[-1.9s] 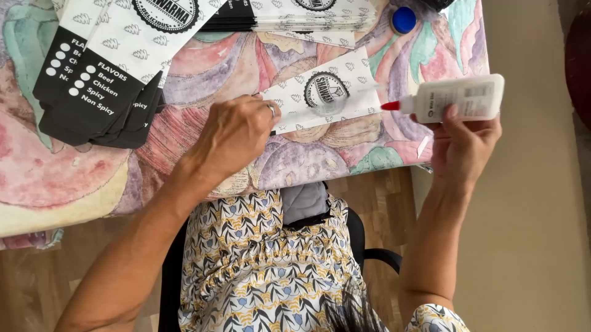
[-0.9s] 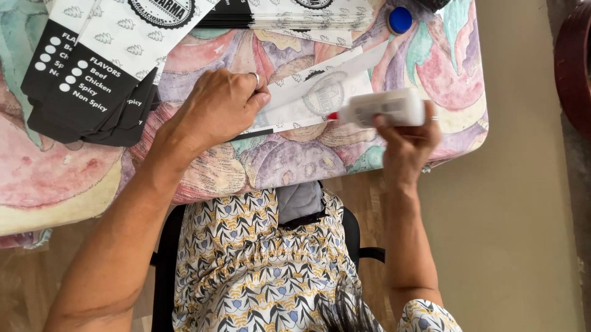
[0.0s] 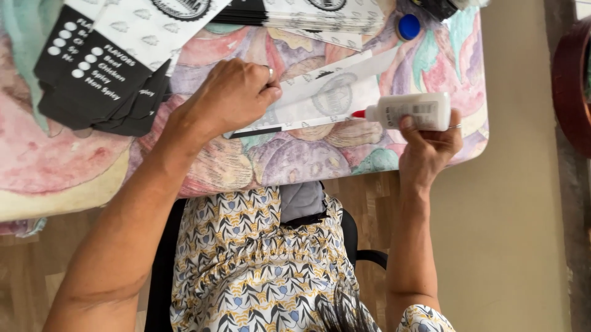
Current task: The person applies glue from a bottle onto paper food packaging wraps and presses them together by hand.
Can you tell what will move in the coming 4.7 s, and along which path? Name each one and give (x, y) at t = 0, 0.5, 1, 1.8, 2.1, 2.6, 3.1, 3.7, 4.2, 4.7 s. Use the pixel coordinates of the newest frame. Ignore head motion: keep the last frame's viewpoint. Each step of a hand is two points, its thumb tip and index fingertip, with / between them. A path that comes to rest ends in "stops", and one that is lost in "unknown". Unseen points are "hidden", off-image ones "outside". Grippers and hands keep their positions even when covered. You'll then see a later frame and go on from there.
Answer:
white glue bottle with red tip: (408, 112) (273, 123) (420, 111) (424, 109) (426, 108) (426, 108) (444, 102) (393, 114) (375, 118) (420, 115)
black and white shawarma wrapper: (307, 94) (301, 94) (299, 99) (301, 112) (289, 157) (128, 28) (130, 36) stops
black and white shawarma wrapper: (301, 6) (301, 6) (301, 6) (301, 6) (301, 6) (304, 93) (311, 92) stops
left hand: (279, 93)/(254, 111) (281, 91)/(272, 95) (284, 120)/(266, 138) (294, 175)/(274, 140) (259, 190)/(266, 182) (100, 33)/outside (283, 123)/(281, 105) (276, 93)/(265, 99) (274, 93)/(266, 97) (278, 87)/(258, 105)
right hand: (403, 118)/(428, 124) (275, 135)/(291, 115) (426, 106)/(454, 88) (377, 91)/(386, 85) (327, 24)/outside (346, 121)/(331, 103) (433, 108)/(445, 110) (384, 123)/(409, 110) (369, 127)/(391, 114) (416, 120)/(434, 126)

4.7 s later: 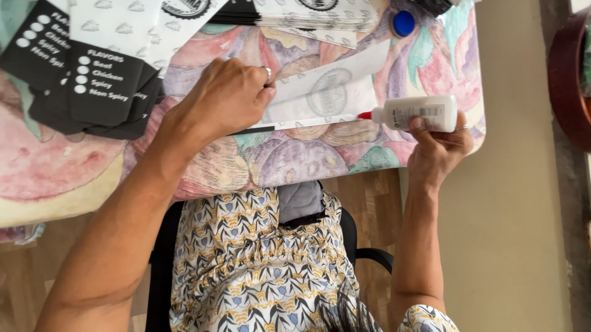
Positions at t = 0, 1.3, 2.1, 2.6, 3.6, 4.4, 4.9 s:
black and white shawarma wrapper: (303, 94) (300, 104) (301, 150) (299, 148) (298, 149) (301, 151) (288, 166)
left hand: (271, 88)/(251, 107) (269, 131)/(272, 120) (289, 185)/(283, 167) (254, 183)/(258, 179) (267, 189)/(266, 178) (295, 173)/(270, 126) (284, 182)/(278, 172)
right hand: (412, 118)/(431, 125) (288, 154)/(300, 105) (315, 59)/(313, 47) (342, 169)/(332, 169) (305, 164)/(296, 150) (334, 164)/(360, 111) (328, 26)/outside

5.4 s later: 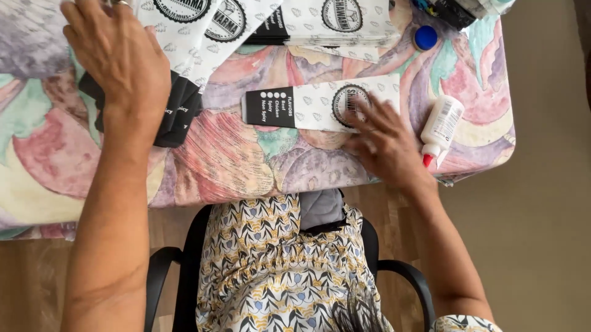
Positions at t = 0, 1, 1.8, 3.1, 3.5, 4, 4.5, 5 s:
white glue bottle with red tip: (441, 127) (386, 115) (443, 115) (449, 112) stops
left hand: (148, 27)/(116, 3) (291, 104)/(290, 108) (292, 106)/(283, 106) (295, 130)/(292, 122) (290, 135)/(290, 130) (289, 136)/(289, 137) (281, 149)/(294, 130) (312, 120)/(308, 82)
right hand: (346, 142)/(342, 112) (368, 129)/(397, 106) (433, 120)/(462, 111) (458, 97)/(465, 86) (346, 127)/(339, 127) (345, 123)/(343, 124) (312, 118)/(312, 78) (375, 109)/(384, 70)

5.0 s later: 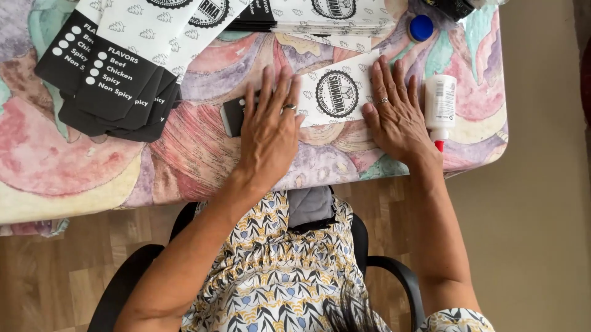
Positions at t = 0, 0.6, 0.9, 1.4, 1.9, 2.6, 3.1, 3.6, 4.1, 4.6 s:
white glue bottle with red tip: (440, 109) (440, 109) (440, 109) (440, 109) (444, 116) (397, 124) (428, 125) (446, 126) (323, 136) (387, 103)
black and white shawarma wrapper: (308, 100) (309, 100) (311, 117) (197, 63) (145, 43) stops
black and white shawarma wrapper: (307, 10) (307, 10) (307, 10) (317, 89) (320, 111) (314, 112) (314, 110) (313, 108) (306, 107) (303, 112)
left hand: (301, 115)/(296, 74) (303, 123)/(296, 78) (335, 184)/(301, 120) (165, 42)/(143, 7) (295, 124)/(282, 123) (280, 121)/(278, 121) (276, 106)/(276, 111) (280, 107)/(274, 104) (281, 102)/(273, 109) (280, 130)/(276, 126)
right hand: (366, 104)/(376, 63) (359, 89)/(380, 46) (358, 25)/(360, 4) (353, 114)/(333, 97) (434, 121)/(441, 108) (394, 133)/(425, 118) (424, 132)/(453, 127) (442, 129)/(470, 140) (325, 143)/(351, 133) (402, 100)/(418, 91)

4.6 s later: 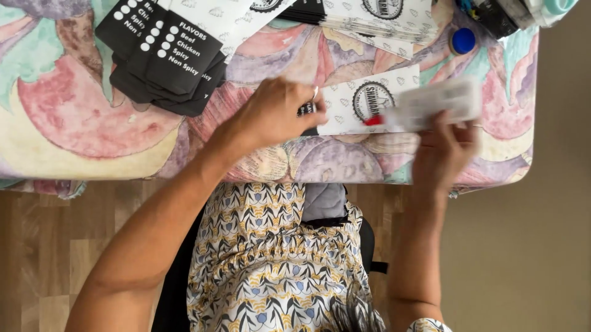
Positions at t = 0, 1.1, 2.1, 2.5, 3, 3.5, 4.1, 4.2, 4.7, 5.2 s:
white glue bottle with red tip: (429, 105) (481, 110) (481, 110) (481, 110) (481, 110) (481, 110) (486, 122) (503, 119) (425, 116) (436, 122)
black and white shawarma wrapper: (345, 103) (344, 99) (344, 102) (348, 104) (344, 134) (207, 15) (191, 19) stops
black and white shawarma wrapper: (356, 9) (356, 9) (356, 9) (356, 9) (356, 9) (356, 9) (349, 101) stops
left hand: (317, 119)/(313, 116) (296, 120)/(292, 124) (353, 115)/(337, 75) (322, 119)/(290, 72) (344, 192)/(350, 136) outside (321, 129)/(320, 111) (321, 129)/(320, 116) (313, 100)/(312, 102) (308, 96)/(311, 96)
right hand: (441, 105)/(457, 98) (389, 130)/(386, 130) (358, 125)/(368, 72) (384, 136)/(419, 69) (359, 31)/outside (423, 104)/(422, 97) (470, 119)/(476, 118) (487, 121)/(498, 113) (433, 127)/(465, 115) (421, 128)/(451, 122)

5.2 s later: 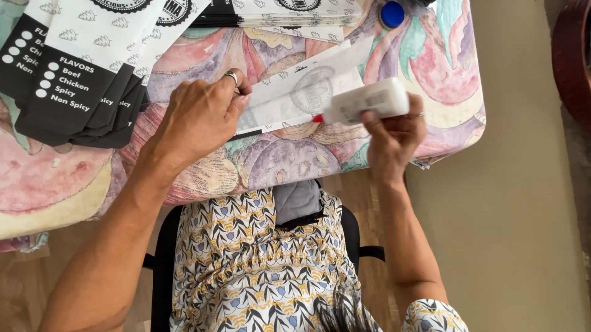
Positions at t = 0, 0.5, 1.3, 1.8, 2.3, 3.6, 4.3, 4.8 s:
white glue bottle with red tip: (366, 103) (404, 94) (333, 95) (413, 96) stops
black and white shawarma wrapper: (286, 97) (282, 96) (274, 97) (279, 95) (280, 98) (281, 102) (283, 101) (283, 108)
left hand: (238, 100)/(243, 100) (240, 98)/(246, 96) (255, 116)/(250, 112) (247, 128)/(247, 127) (245, 124)/(246, 126) (239, 117)/(211, 97) (252, 127)/(215, 80) (293, 159)/(283, 113)
right hand: (361, 110)/(389, 99) (406, 102)/(432, 95) (344, 97)/(362, 86) (364, 94)/(361, 95) (331, 119)/(326, 120) (315, 131)/(330, 62) (297, 180)/(306, 100) (349, 59)/(352, 22)

